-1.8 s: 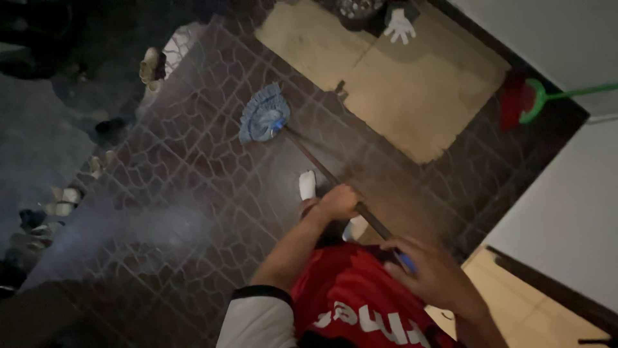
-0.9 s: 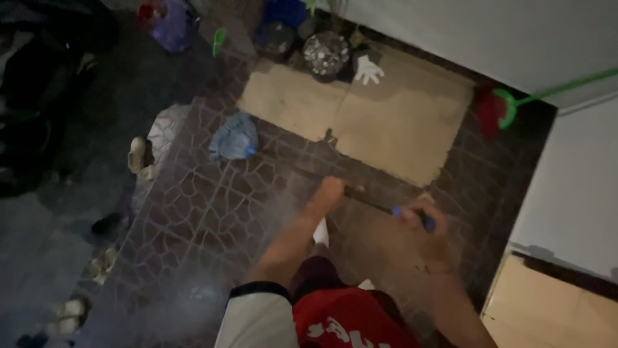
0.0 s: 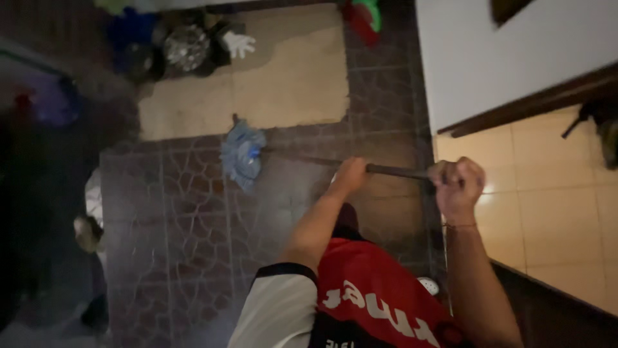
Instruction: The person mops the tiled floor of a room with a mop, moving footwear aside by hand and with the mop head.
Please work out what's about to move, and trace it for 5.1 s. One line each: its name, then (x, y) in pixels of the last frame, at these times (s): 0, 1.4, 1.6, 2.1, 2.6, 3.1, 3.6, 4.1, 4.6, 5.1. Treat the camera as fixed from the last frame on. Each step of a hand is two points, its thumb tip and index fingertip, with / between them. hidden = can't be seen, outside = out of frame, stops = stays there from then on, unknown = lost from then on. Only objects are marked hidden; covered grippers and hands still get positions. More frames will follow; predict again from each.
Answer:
blue string mop with dark handle: (326, 161) (469, 139) (473, 104) (442, 105) (357, 206) (347, 211) (392, 122) (346, 139) (199, 205) (230, 204)
left hand: (372, 173)/(373, 165) (464, 165)/(453, 162) (461, 142)/(450, 136) (417, 144)/(422, 139) (335, 251)/(332, 238) (329, 245)/(328, 240) (372, 159)/(372, 157) (322, 177)/(321, 171) (165, 240)/(175, 224) (197, 215)/(199, 221)
right hand: (468, 166)/(467, 185) (468, 214)/(473, 222) (466, 170)/(470, 179) (432, 165)/(435, 178) (281, 307)/(291, 322) (277, 325)/(266, 332) (355, 188)/(338, 192) (276, 208)/(264, 207) (28, 299)/(39, 281) (93, 249)/(86, 243)

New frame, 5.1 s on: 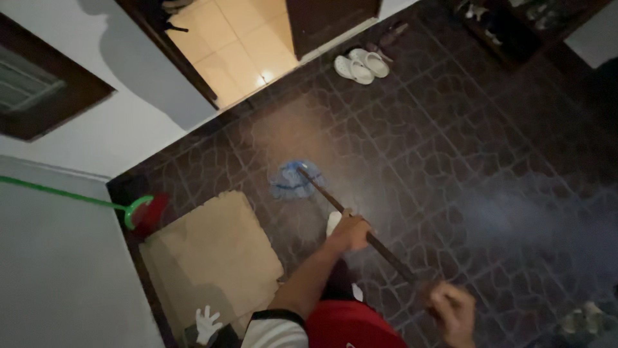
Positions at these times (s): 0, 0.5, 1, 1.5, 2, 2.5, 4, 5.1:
blue string mop with dark handle: (338, 206) (288, 133) (327, 150) (421, 243) (385, 182) (343, 108) (341, 158) (334, 279)
left hand: (368, 239)/(373, 236) (311, 159)/(310, 155) (361, 177)/(349, 173) (464, 274)/(439, 275) (401, 214)/(398, 204) (342, 201)/(330, 188) (329, 239)/(317, 222) (358, 307)/(342, 302)
right hand: (435, 291)/(436, 305) (328, 185)/(335, 190) (387, 203)/(396, 212) outside (434, 285)/(442, 282) (366, 161)/(368, 153) (353, 226)/(357, 225) outside

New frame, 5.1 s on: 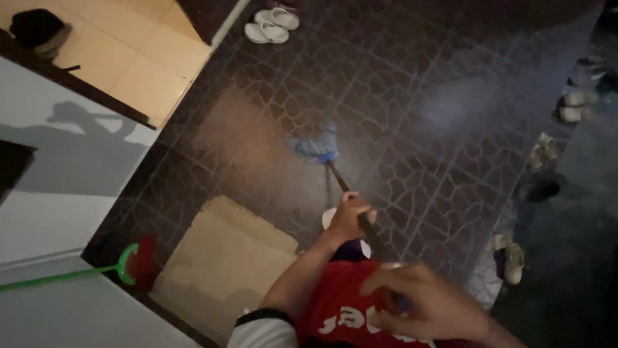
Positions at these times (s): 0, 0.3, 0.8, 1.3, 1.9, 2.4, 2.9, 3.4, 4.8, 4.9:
blue string mop with dark handle: (345, 188) (334, 171) (282, 66) (293, 18) outside outside (179, 18) outside (135, 37) (177, 63)
left hand: (376, 211)/(362, 216) (356, 198)/(353, 202) (272, 148)/(266, 123) (247, 98)/(239, 78) (240, 67)/(233, 49) (205, 74)/(208, 61) (192, 92)/(195, 76) (207, 53)/(209, 37) (177, 107)/(187, 80) (185, 124)/(201, 106)
right hand: (374, 315)/(369, 299) (328, 275)/(337, 270) (272, 112)/(278, 109) (293, 61)/(291, 57) outside (234, 37)/(233, 30) (142, 60)/(143, 59) (252, 24)/(252, 25) (70, 103)/(73, 91) (75, 108)/(79, 97)

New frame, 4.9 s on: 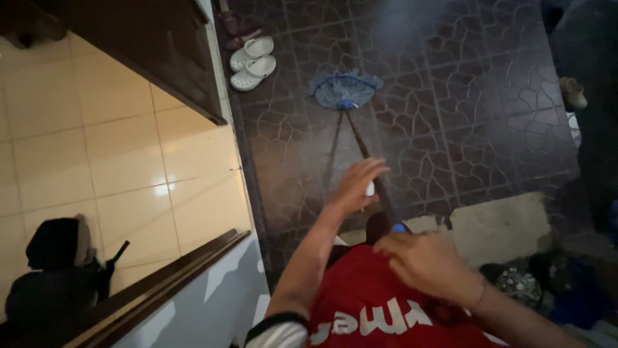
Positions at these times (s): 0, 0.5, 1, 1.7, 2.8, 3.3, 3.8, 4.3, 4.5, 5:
blue string mop with dark handle: (364, 151) (370, 101) (337, 2) (342, 10) (358, 13) (358, 24) (340, 97) outside outside (368, 63)
left hand: (376, 198)/(384, 171) (387, 139)/(386, 141) (358, 47)/(350, 52) (360, 66)/(346, 62) (363, 73)/(358, 67) (360, 87)/(351, 81) (340, 148)/(338, 149) (346, 55)/(345, 56) (356, 28)/(356, 30) (360, 123)/(356, 118)
right hand: (392, 262)/(378, 250) (408, 186)/(398, 182) (369, 68)/(366, 59) (365, 83)/(366, 71) (368, 69)/(364, 81) (380, 90)/(366, 100) (346, 198)/(331, 193) (352, 50)/(342, 57) (363, 19)/(354, 27) (363, 143)/(352, 149)

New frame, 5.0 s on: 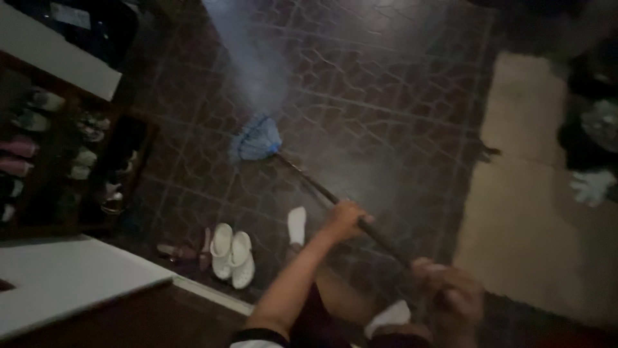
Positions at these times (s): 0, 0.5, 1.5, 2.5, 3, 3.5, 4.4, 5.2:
blue string mop with dark handle: (324, 192) (435, 272) (298, 122) (294, 85) (282, 61) (378, 209) (265, 60) (327, 185)
left hand: (371, 222)/(362, 221) (484, 310)/(478, 301) (330, 162)/(321, 161) (307, 178)/(296, 154) (294, 146)/(281, 123) (414, 249)/(413, 239) (281, 147)/(267, 126) (365, 219)/(370, 209)
right hand: (446, 289)/(435, 292) outside (346, 195)/(350, 212) (338, 139)/(340, 154) (322, 117)/(327, 135) (560, 342)/(540, 323) (329, 91)/(326, 111) (426, 304)/(433, 316)

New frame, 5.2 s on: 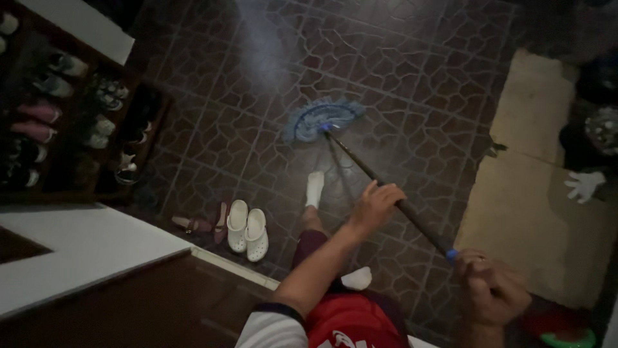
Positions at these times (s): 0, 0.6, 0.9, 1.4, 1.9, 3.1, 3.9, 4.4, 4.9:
blue string mop with dark handle: (371, 174) (299, 26) (284, 13) (358, 137) (378, 184) (286, 35) (341, 188) (323, 63) (419, 92)
left hand: (394, 206)/(401, 197) (305, 114)/(301, 91) (291, 115)/(284, 91) (362, 155)/(358, 121) (414, 211)/(413, 206) (319, 98)/(305, 68) (352, 217)/(353, 188) (346, 158)/(336, 132) (410, 140)/(415, 107)
right hand: (476, 279)/(475, 289) (341, 79)/(338, 65) (323, 77)/(321, 72) (421, 200)/(424, 193) (525, 281)/(511, 273) (330, 96)/(327, 95) (370, 288)/(374, 290) (348, 117)/(357, 120) (522, 179)/(506, 176)

